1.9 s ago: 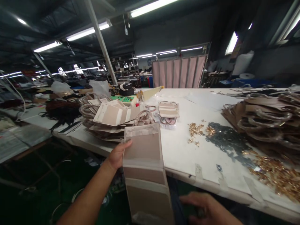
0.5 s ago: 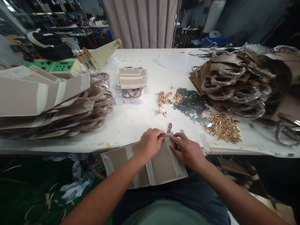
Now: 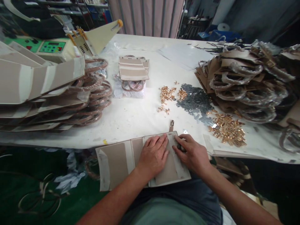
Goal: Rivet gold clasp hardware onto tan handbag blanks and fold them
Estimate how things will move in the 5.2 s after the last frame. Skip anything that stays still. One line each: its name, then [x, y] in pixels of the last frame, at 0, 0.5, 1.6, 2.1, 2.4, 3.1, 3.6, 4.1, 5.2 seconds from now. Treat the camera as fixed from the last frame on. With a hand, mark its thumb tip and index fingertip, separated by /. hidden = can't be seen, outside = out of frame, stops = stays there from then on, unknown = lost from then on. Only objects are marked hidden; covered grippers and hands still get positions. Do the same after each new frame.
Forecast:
tan handbag blank with handles: [142, 162] [140, 161] [140, 163] [141, 164] [140, 164] [141, 163] [140, 163] [140, 163] [136, 161]
dark-handled hand tool: [181, 148] [179, 147] [190, 130] [182, 149] [181, 148] [181, 148] [184, 147] [181, 149] hidden
small dark metal backing plate: [186, 133] [186, 133] [184, 131] [174, 152] [175, 155] [176, 156] [176, 153] stops
left hand: [167, 152]/[169, 140] [168, 150]/[169, 137] [168, 151]/[170, 137] [170, 153]/[170, 139] [170, 153]/[171, 139] [176, 160]/[170, 138] [175, 158]/[171, 138] [174, 158]/[171, 138] [170, 155]/[168, 137]
right hand: [176, 146]/[174, 138] [175, 146]/[172, 137] [186, 132]/[184, 129] [177, 155]/[174, 155] [178, 153]/[175, 155] [177, 153]/[176, 153] stops

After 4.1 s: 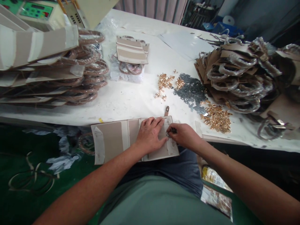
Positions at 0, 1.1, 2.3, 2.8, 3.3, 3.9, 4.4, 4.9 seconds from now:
dark-handled hand tool: [173, 131] hidden [172, 116] [172, 116] [184, 116] [176, 112] [188, 108] [174, 112]

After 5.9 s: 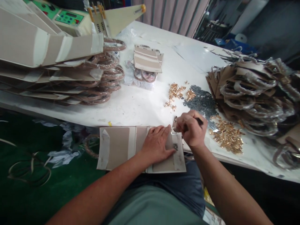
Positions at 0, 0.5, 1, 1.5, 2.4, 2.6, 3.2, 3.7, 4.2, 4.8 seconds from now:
dark-handled hand tool: [190, 124] [190, 128] [193, 128] [180, 141] [182, 140] [182, 141] [183, 141] [196, 140] [195, 139] [181, 137]
left hand: [175, 150]/[172, 127] [175, 150]/[172, 127] [176, 150]/[172, 128] [176, 149]/[173, 128] [163, 167]/[176, 149] [163, 167]/[177, 150] [165, 167]/[178, 150] [168, 170]/[178, 150] stops
right hand: [184, 117]/[188, 127] [189, 119]/[191, 128] [186, 123]/[190, 133] [177, 145]/[176, 144] [178, 144]/[178, 144] [179, 144]/[178, 144] [180, 143]/[179, 143] [210, 124]/[206, 134] [201, 127]/[198, 137] [172, 132]/[178, 144]

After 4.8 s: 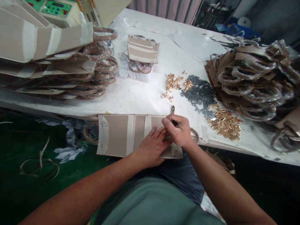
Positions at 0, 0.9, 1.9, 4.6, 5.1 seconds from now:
tan handbag blank with handles: [140, 136] [140, 135] [155, 194] [191, 163] hidden
dark-handled hand tool: [174, 124] [184, 126] [266, 159] [216, 151] hidden
small dark metal backing plate: [172, 121] [172, 121] hidden hidden [167, 138]
right hand: [166, 119]/[172, 131] [183, 121]/[184, 133] [241, 156]/[245, 103] [193, 138]/[204, 105] unknown

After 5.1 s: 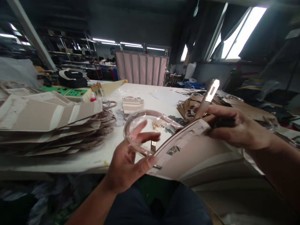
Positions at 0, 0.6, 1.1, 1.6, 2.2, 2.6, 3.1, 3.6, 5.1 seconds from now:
tan handbag blank with handles: [211, 166] [183, 179] [185, 172] [184, 170] [184, 171] [187, 175] [188, 176] [192, 177] [188, 177]
dark-handled hand tool: [225, 123] [170, 151] [174, 150] [170, 158] [160, 149] [163, 155] [177, 157] [167, 161] [182, 166]
small dark metal backing plate: [173, 151] [158, 175] [161, 169] [161, 168] [160, 169] [160, 169] [160, 170] [161, 170] hidden
small dark metal backing plate: [157, 167] [156, 192] [161, 188] [162, 188] [162, 187] [163, 189] [161, 188] [160, 189] [157, 187]
left hand: [155, 157]/[145, 126] [157, 175]/[159, 178] [159, 169]/[159, 175] [159, 168]/[159, 174] [160, 168]/[159, 174] [160, 170]/[159, 175] [160, 171]/[159, 175] [157, 172]/[155, 173] [157, 167]/[159, 156]
right hand: [204, 134]/[193, 118] [169, 158]/[162, 153] [171, 143]/[175, 151] [177, 144]/[179, 154] [151, 147]/[157, 157] [156, 152]/[162, 161] [168, 153]/[174, 163] [165, 159]/[163, 158] [163, 165]/[161, 159]

